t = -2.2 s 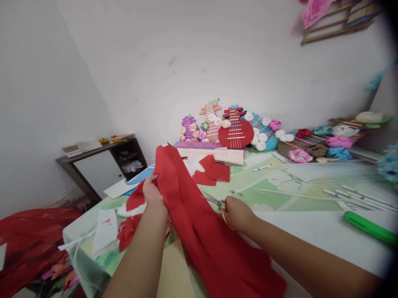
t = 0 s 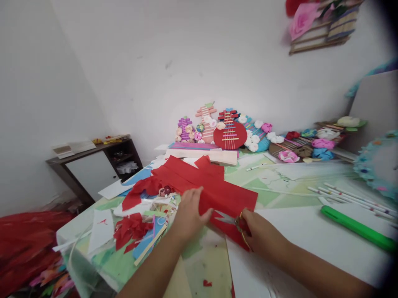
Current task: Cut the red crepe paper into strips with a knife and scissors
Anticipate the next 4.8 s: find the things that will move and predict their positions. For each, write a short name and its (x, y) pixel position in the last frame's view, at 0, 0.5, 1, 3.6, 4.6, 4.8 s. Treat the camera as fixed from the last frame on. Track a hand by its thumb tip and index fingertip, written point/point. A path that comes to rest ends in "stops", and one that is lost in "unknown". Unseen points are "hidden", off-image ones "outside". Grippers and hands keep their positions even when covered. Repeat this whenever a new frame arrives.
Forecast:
large red crepe paper sheet: (215, 195) (230, 205) (242, 220) (249, 237) (243, 226) (246, 226)
gold-handled scissors: (238, 222) (288, 275) (311, 267) (260, 212) (252, 258) (255, 259)
pale yellow card: (179, 281) (179, 281) (179, 281) (179, 281) (168, 275) (170, 274)
right hand: (245, 229)/(245, 232) (297, 270)/(284, 279) (302, 271)/(292, 257) (250, 228)/(256, 217) (257, 293)/(255, 258) (259, 289)/(257, 258)

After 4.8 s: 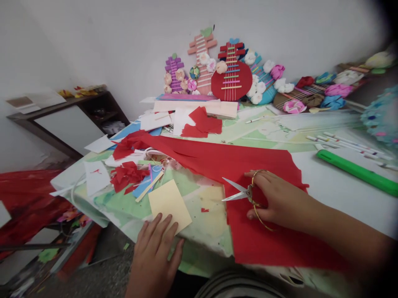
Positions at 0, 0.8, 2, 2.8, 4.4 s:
large red crepe paper sheet: (243, 170) (243, 181) (241, 173) (242, 170) (242, 170)
gold-handled scissors: (248, 193) (235, 155) (254, 215) (253, 214) (270, 211)
pale yellow card: (170, 207) (169, 210) (169, 210) (168, 211) (255, 217)
left hand: (179, 239)/(180, 226) (265, 263)/(253, 235) (227, 254)/(234, 250) (161, 236)/(163, 214) (245, 229)/(246, 217)
right hand: (250, 212)/(250, 192) (233, 164)/(237, 161) (261, 235)/(252, 209) (261, 236)/(250, 207) (275, 225)/(261, 201)

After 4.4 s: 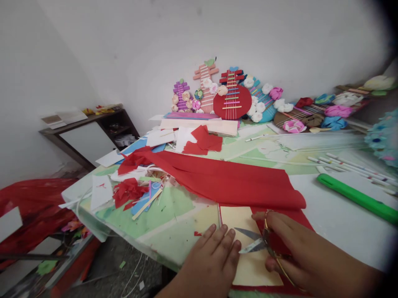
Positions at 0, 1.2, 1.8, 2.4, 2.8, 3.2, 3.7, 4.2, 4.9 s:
gold-handled scissors: (264, 240) (246, 248) (247, 251) (252, 259) (261, 284) outside outside outside (316, 281)
pale yellow card: (248, 247) (242, 244) (239, 244) (241, 246) (241, 246) (242, 247) (244, 249) (244, 242) (250, 235)
left hand: (235, 260)/(239, 246) (237, 296)/(225, 241) (229, 289)/(225, 242) (221, 289)/(227, 243) (228, 293)/(229, 246) (233, 297)/(228, 246) outside/(228, 247) outside/(225, 243) outside/(237, 264)
right hand: (269, 258)/(256, 228) (252, 256)/(250, 249) (255, 260)/(255, 257) (262, 274)/(251, 251) (267, 285)/(246, 252) (274, 287)/(248, 259) (279, 288)/(253, 262) (284, 281)/(272, 281) (297, 258)/(280, 255)

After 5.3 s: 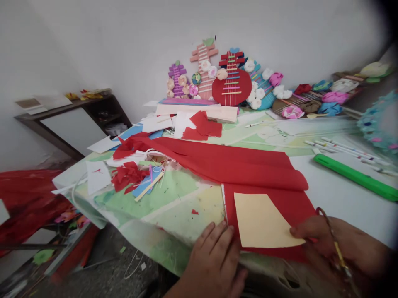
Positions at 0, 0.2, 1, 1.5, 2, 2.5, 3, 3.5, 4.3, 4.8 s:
gold-handled scissors: (294, 240) (285, 240) (255, 241) (283, 270) (270, 274) (266, 270) (255, 239) (253, 240) (249, 242) (249, 242)
pale yellow card: (252, 210) (251, 211) (248, 215) (248, 219) (243, 216) (244, 215) (243, 214) (243, 216) (240, 216) (240, 215)
left hand: (244, 269)/(240, 244) (229, 258)/(230, 243) (232, 257)/(232, 241) (230, 260)/(234, 253) (215, 257)/(222, 245) (216, 252)/(222, 241) (222, 249)/(227, 234) (226, 266)/(231, 257) stops

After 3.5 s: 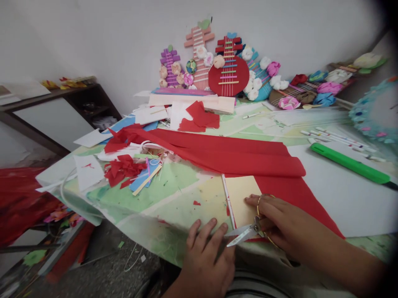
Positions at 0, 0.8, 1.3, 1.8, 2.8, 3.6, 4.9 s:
gold-handled scissors: (255, 227) (251, 229) (251, 229) (268, 210) (294, 179) (301, 174) (301, 174)
pale yellow card: (245, 204) (242, 205) (242, 204) (252, 209) stops
green utility knife: (352, 163) (352, 163) (352, 163) (352, 163) (352, 163) (374, 169) hidden
left hand: (231, 252)/(235, 244) (228, 253)/(238, 244) (230, 253)/(237, 245) (253, 234)/(250, 215) (260, 222)/(256, 196) (265, 222)/(258, 195) (257, 198)/(257, 198)

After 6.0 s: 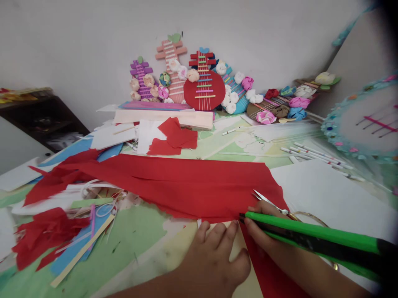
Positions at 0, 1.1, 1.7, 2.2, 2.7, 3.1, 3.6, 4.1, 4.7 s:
green utility knife: (320, 238) (317, 222) (314, 227) (305, 224) (308, 221) (303, 222) (310, 217) (308, 215) (300, 216)
left hand: (238, 260)/(242, 252) (237, 260)/(243, 252) (237, 284)/(244, 252) outside/(245, 254) (242, 296)/(245, 250) (240, 286)/(245, 248) (233, 274)/(246, 250) (230, 274)/(244, 250) (232, 271)/(243, 252)
right hand: (252, 226)/(252, 224) (251, 211)/(250, 217) (248, 214)/(247, 219) (246, 215)/(248, 219) stops

